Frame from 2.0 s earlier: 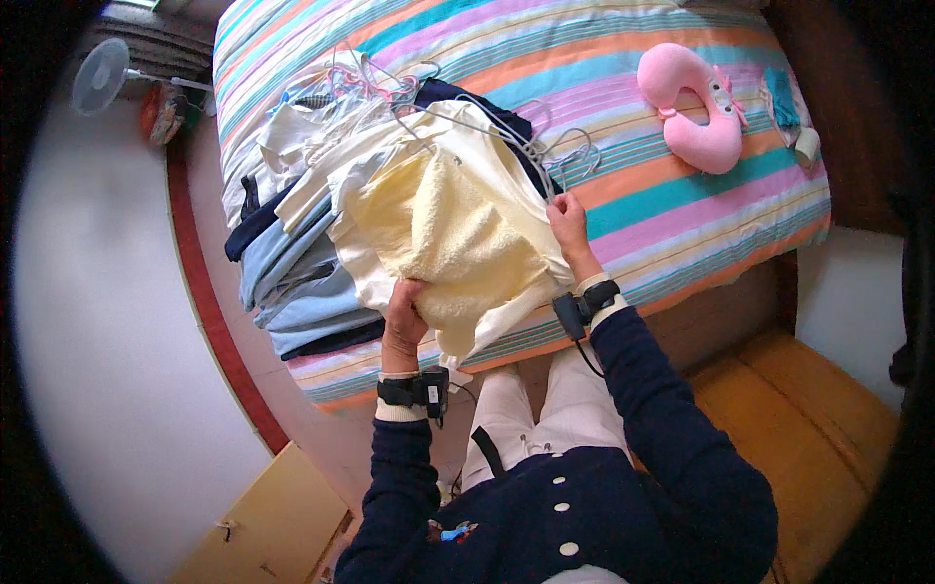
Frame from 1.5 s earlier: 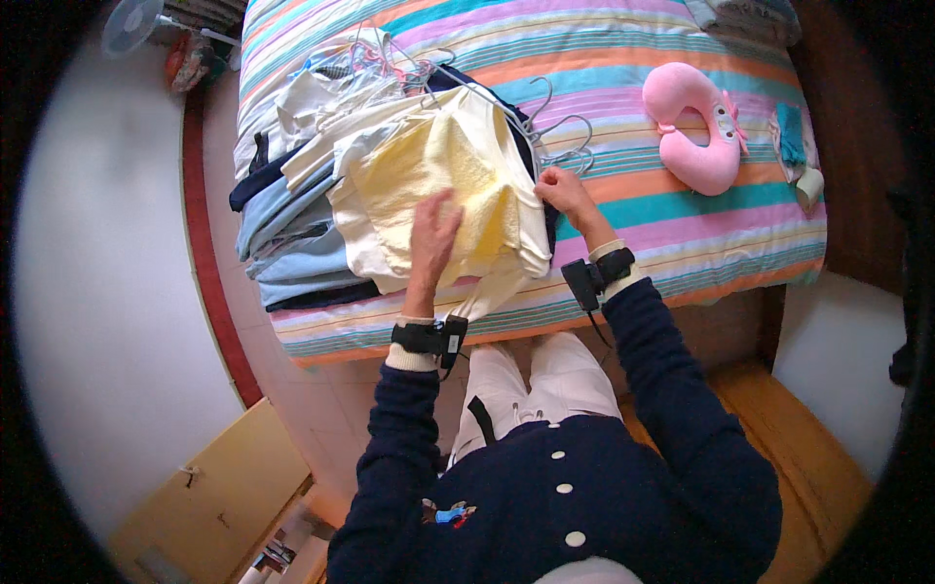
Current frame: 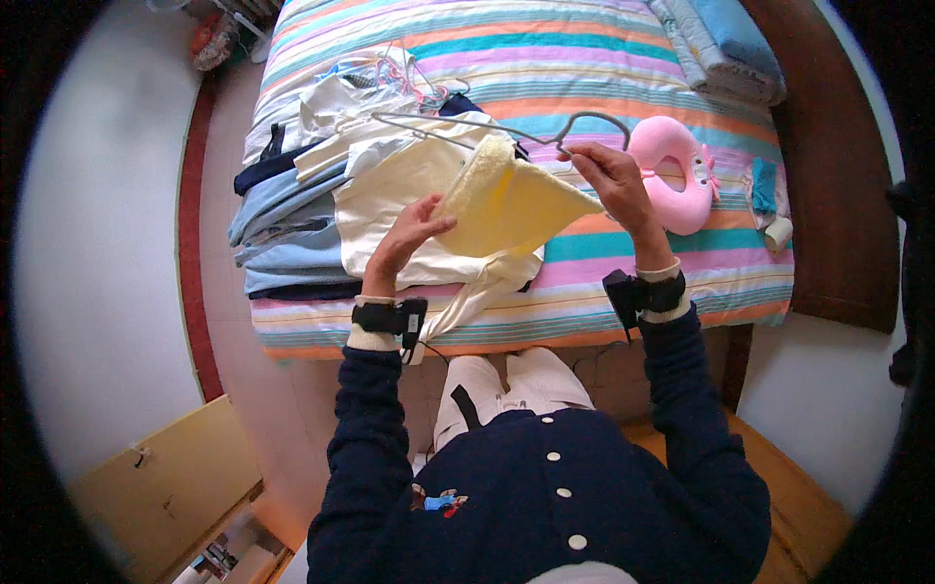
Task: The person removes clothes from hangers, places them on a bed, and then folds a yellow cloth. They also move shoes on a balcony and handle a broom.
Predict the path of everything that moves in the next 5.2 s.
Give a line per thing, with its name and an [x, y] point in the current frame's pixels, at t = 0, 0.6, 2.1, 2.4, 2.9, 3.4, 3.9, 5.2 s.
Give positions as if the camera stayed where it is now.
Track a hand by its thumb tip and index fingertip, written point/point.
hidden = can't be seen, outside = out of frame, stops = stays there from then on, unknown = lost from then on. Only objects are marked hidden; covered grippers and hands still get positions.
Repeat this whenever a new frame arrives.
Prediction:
yellow towel: [504, 204] [462, 200] [526, 171] [503, 186] [465, 193] [540, 199] [651, 131] [675, 176]
gray wire hanger: [544, 158] [562, 160] [617, 201] [604, 206] [627, 224] stops
left hand: [452, 217]/[455, 203] [321, 143]/[339, 123] [385, 152]/[433, 122] [402, 144]/[427, 115] [352, 183]/[359, 164] [414, 178]/[417, 163] [554, 92]/[555, 77] [626, 171]/[621, 176]
right hand: [574, 160]/[564, 153] [625, 131]/[615, 116] [641, 196]/[639, 201] [610, 193]/[618, 188] [559, 164]/[551, 155] [651, 169]/[649, 158] [736, 161]/[736, 146] [704, 205]/[702, 208]

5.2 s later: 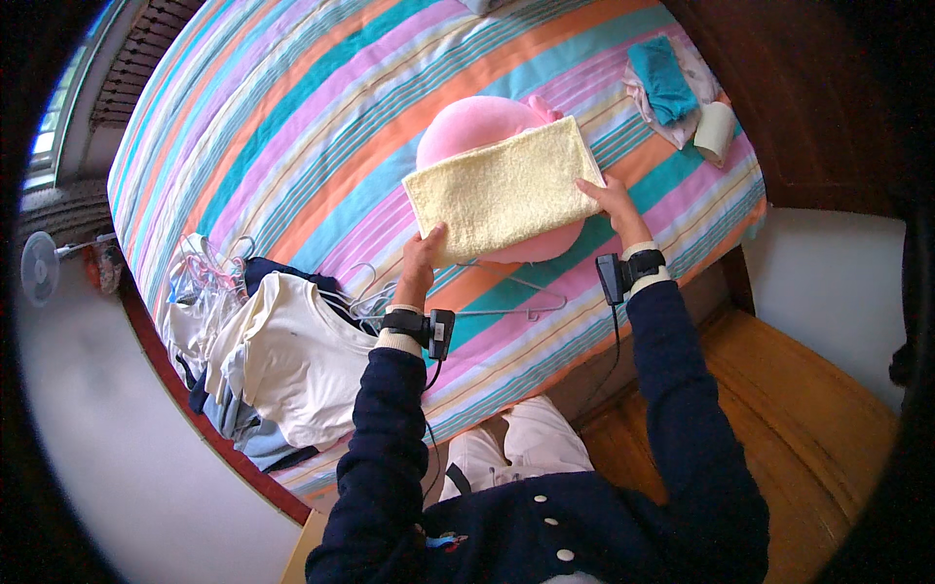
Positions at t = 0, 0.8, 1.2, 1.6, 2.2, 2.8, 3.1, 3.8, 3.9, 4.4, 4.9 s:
yellow towel: [504, 190] [496, 219] [549, 182] [554, 176] stops
cream long-sleeved shirt: [299, 358] [299, 358] [299, 358] [299, 358] [301, 386] [271, 416] [264, 444] [272, 470] [266, 467] [345, 483] [358, 485]
gray wire hanger: hidden hidden hidden [352, 305] [352, 305] [325, 328] [310, 353] [280, 389] [264, 394] [271, 446] [398, 437]
left hand: [439, 225]/[443, 224] [477, 243]/[482, 220] [426, 299]/[426, 291] [395, 372]/[390, 364] [414, 376]/[406, 372] [383, 373]/[363, 359] [388, 406]/[382, 404] [408, 434]/[399, 435] [401, 438]/[394, 436] [231, 443]/[218, 440] [369, 421]/[358, 416]
right hand: [578, 181]/[581, 176] [537, 225]/[540, 207] [594, 204]/[589, 204] [507, 285]/[514, 281] [412, 313]/[413, 294] [342, 342]/[347, 347] [317, 358]/[317, 358] [267, 391]/[289, 401] [251, 405]/[275, 411] [267, 496]/[298, 465] [406, 449]/[409, 427]

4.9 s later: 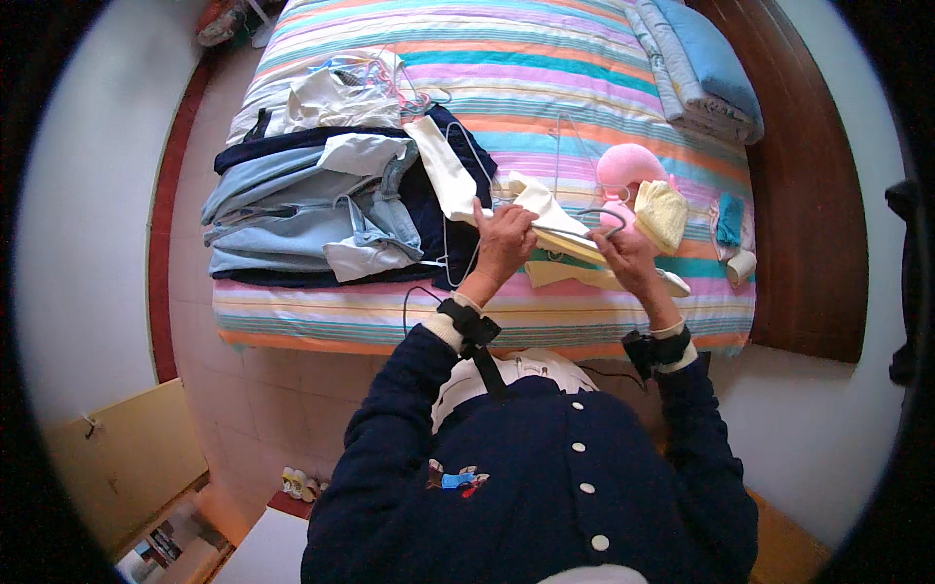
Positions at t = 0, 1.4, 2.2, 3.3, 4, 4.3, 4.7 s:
cream long-sleeved shirt: [552, 234] [544, 211] [533, 222] [499, 211] [482, 214] [459, 206] [384, 199]
gray wire hanger: [577, 238] [620, 128] [641, 152] [579, 174] [541, 168] stops
left hand: [530, 231]/[533, 218] [512, 216]/[511, 210] [504, 247]/[490, 255] [451, 212]/[454, 223] [452, 213]/[454, 222] [411, 232]/[407, 208] [292, 206]/[294, 203]
right hand: [599, 236]/[594, 234] [674, 133]/[658, 136] [686, 159]/[671, 160] [621, 156]/[605, 173] [505, 210]/[496, 202] [512, 178]/[497, 171] [478, 203]/[470, 183]

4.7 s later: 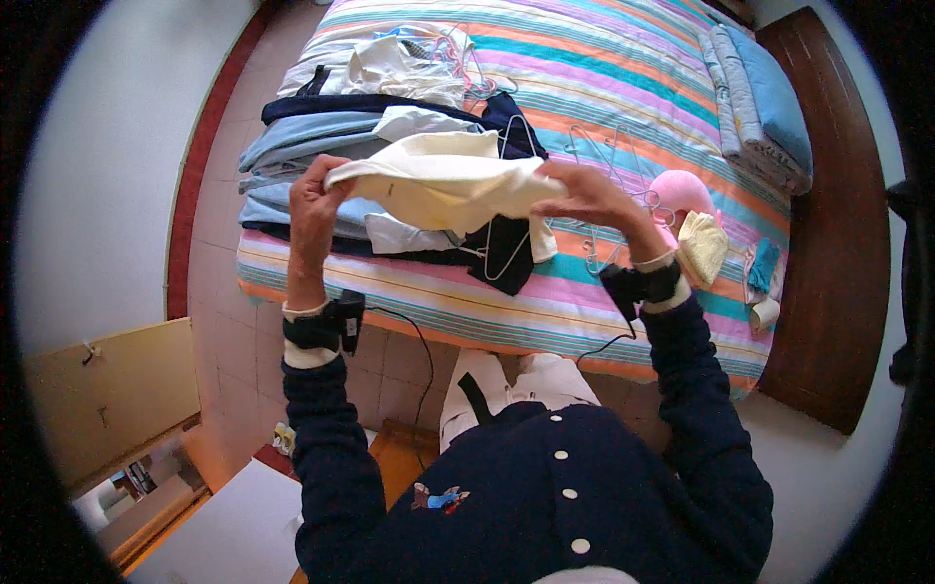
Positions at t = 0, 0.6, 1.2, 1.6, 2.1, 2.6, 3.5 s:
cream long-sleeved shirt: [446, 182] [453, 179] [426, 123] [486, 192] [508, 197] [549, 182] [481, 209]
left hand: [350, 172]/[352, 170] [299, 200]/[287, 194] [280, 165]/[268, 161] [450, 288]/[451, 281] [513, 290]/[514, 285] [443, 205]/[443, 166] [483, 270]/[487, 270]
right hand: [541, 206]/[536, 183] [614, 74]/[602, 67] [637, 63]/[628, 50] [610, 219]/[600, 217] [643, 206]/[636, 198] [668, 46]/[663, 30] [582, 244]/[579, 249]

